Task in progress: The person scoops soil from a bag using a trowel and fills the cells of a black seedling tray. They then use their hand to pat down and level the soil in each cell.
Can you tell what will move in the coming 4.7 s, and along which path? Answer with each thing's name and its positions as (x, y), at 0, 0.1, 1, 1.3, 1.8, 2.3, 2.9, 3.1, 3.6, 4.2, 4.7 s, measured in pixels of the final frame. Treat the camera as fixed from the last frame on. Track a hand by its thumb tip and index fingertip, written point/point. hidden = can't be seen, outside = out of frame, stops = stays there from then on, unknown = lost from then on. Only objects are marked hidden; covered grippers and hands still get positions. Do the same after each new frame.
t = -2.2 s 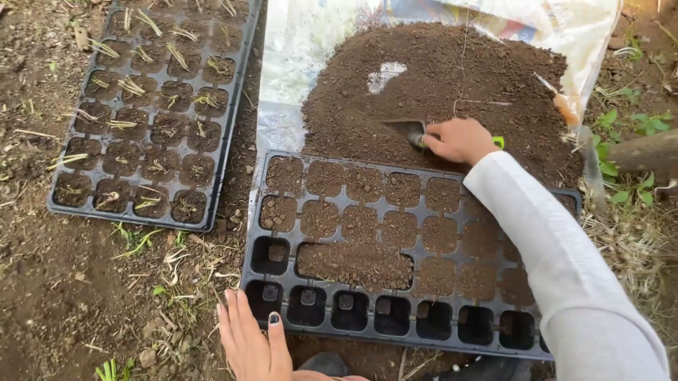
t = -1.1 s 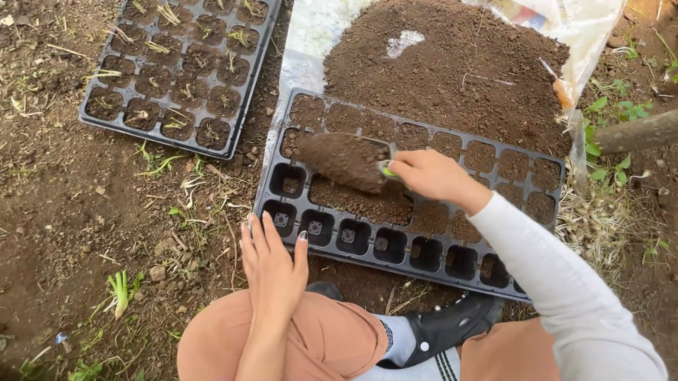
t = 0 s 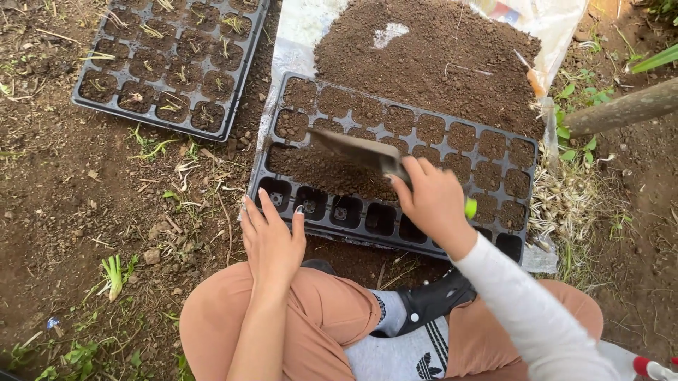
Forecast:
garden trowel with green and gray handle: (381, 161) (389, 175) (311, 165) (325, 165) (324, 168) (385, 141) (416, 149) (408, 163) (427, 143) (378, 160) (330, 191)
left hand: (298, 214)/(259, 194) (298, 212)/(260, 193) (298, 209)/(260, 190) (299, 208)/(261, 189) (298, 209)/(261, 191) (294, 207)/(257, 190) (291, 208)/(254, 190) (289, 208)/(254, 190) (290, 211)/(254, 192) (287, 210)/(254, 191) (218, 201)/(240, 206)
right hand: (392, 179)/(402, 169) (399, 196)/(405, 197) (313, 188)/(327, 184) (325, 190)/(338, 188) (324, 190)/(336, 190) (390, 152)/(402, 158) (422, 164)/(436, 166) (419, 178)/(433, 180) (429, 158)/(441, 164) (389, 177)/(398, 172) (345, 204)/(358, 198)

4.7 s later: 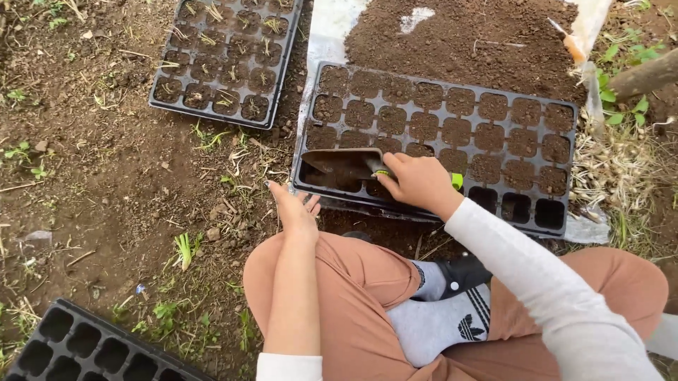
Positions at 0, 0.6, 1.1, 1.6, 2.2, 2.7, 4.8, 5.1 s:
garden trowel with green and gray handle: (366, 166) (355, 158) (398, 139) (439, 71) (409, 154) (401, 133) (458, 65) (461, 90)
right hand: (380, 177)/(392, 171) (366, 167)/(380, 161) (408, 154)/(423, 150) (445, 77)/(456, 79) (423, 164)/(431, 155) (411, 141)/(423, 141) (474, 69)/(474, 65) (470, 90)/(468, 98)

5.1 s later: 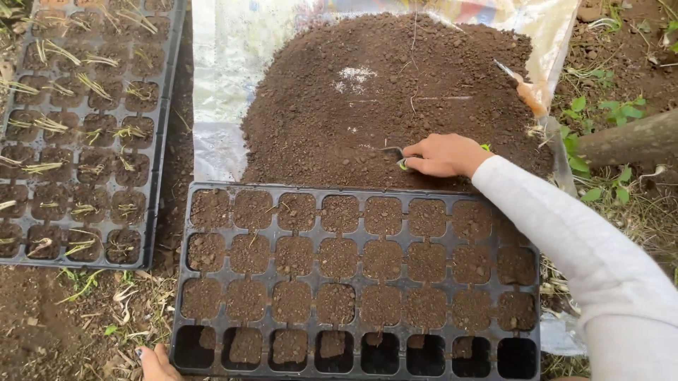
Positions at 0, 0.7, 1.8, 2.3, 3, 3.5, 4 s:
garden trowel with green and gray handle: (398, 158) (401, 169) (259, 313) (319, 308) (451, 314) (439, 115) (352, 54)
left hand: (138, 347)/(162, 352) (133, 357)/(163, 337) (136, 352)/(192, 314) (143, 340)/(195, 309) (137, 346)/(188, 312) (144, 357)/(182, 335) (148, 370)/(186, 352)
right hand: (407, 161)/(409, 164) (429, 162)/(452, 173) (278, 324)/(291, 309) (344, 325)/(352, 305) (472, 339)/(479, 319) (451, 145)/(463, 122) (362, 57)/(351, 38)

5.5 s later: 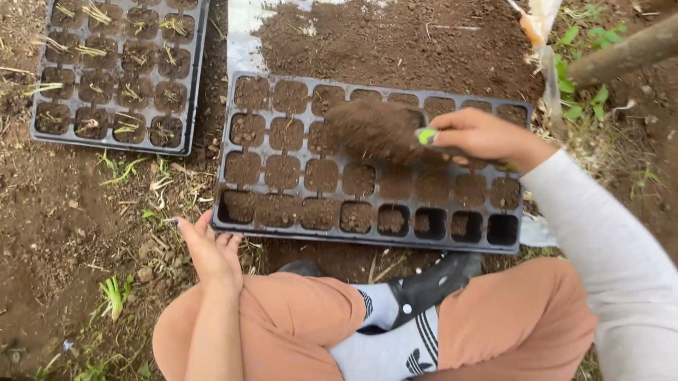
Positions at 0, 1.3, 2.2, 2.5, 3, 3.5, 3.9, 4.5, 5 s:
garden trowel with green and gray handle: (408, 133) (480, 203) (360, 213) (315, 207) (251, 207) (331, 194) (303, 201) (282, 195) (247, 199)
left hand: (173, 221)/(211, 210) (179, 201)/(201, 206) (184, 205)/(220, 202) (183, 207)/(220, 200) (179, 209)/(219, 198) (199, 203)/(224, 205) (199, 205)/(223, 203) (194, 207)/(218, 201) (194, 190)/(219, 176)
right hand: (437, 141)/(426, 148) (503, 226)/(501, 204) (362, 248)/(368, 236) (319, 241)/(326, 230) (262, 247)/(271, 219) (328, 227)/(342, 213) (301, 235)/(314, 221) (281, 231)/(293, 216) (257, 232)/(264, 207)

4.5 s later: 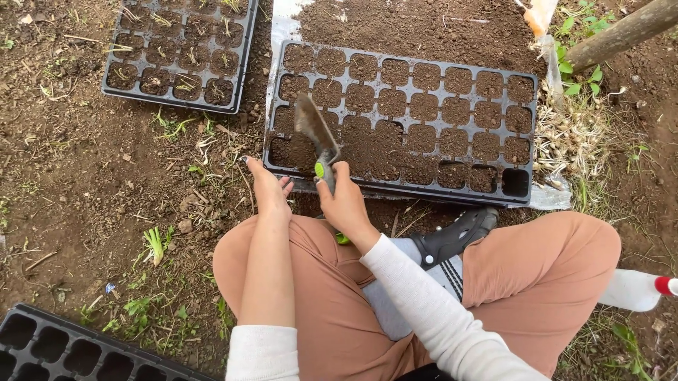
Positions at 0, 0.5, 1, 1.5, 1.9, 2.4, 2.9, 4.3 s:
garden trowel with green and gray handle: (323, 149) (294, 150) (438, 172) (338, 170) (362, 167) (415, 149) (346, 168) (470, 183)
left hand: (245, 157)/(259, 162) (248, 139)/(263, 137) (346, 147)/(318, 127) (268, 139)/(254, 122) (269, 137)/(260, 128) (274, 138)/(263, 129) (264, 146)/(255, 135) (260, 142)/(252, 137)
right hand: (321, 181)/(331, 171) (301, 179)/(307, 159) (432, 205)/(440, 191) (354, 215)/(351, 184) (369, 212)/(371, 179) (414, 198)/(429, 156) (359, 202)/(367, 164) (457, 221)/(485, 200)

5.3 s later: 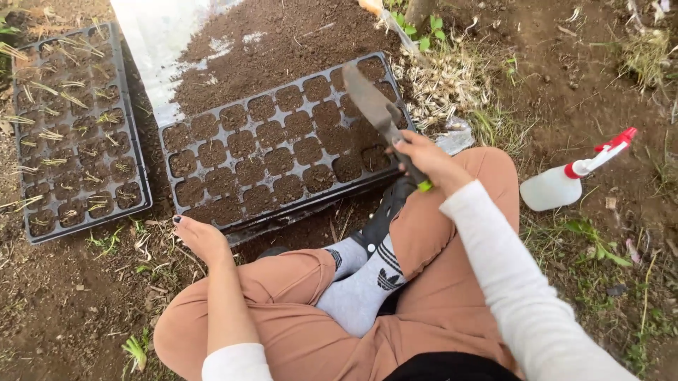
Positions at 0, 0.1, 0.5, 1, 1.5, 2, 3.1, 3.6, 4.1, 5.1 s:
garden trowel with green and gray handle: (383, 116) (384, 105) (374, 150) (353, 109) (368, 105) (278, 51) (350, 116) (356, 147) (421, 137) (303, 142)
left hand: (180, 220)/(176, 219) (180, 220)/(177, 220) (179, 224)/(178, 221) (179, 220)/(174, 221) (186, 207)/(170, 202) (201, 195)/(185, 196) (193, 193)/(174, 186) (189, 202)/(167, 195) (196, 202)/(171, 193) (188, 203)/(167, 197)
right hand: (397, 142)/(393, 136) (395, 132)/(400, 123) (394, 166)/(406, 158) (364, 124)/(375, 120) (382, 130)/(389, 110) (293, 56)/(301, 53) (370, 110)/(379, 117) (377, 148)/(383, 141) (445, 146)/(448, 129) (328, 132)/(310, 129)

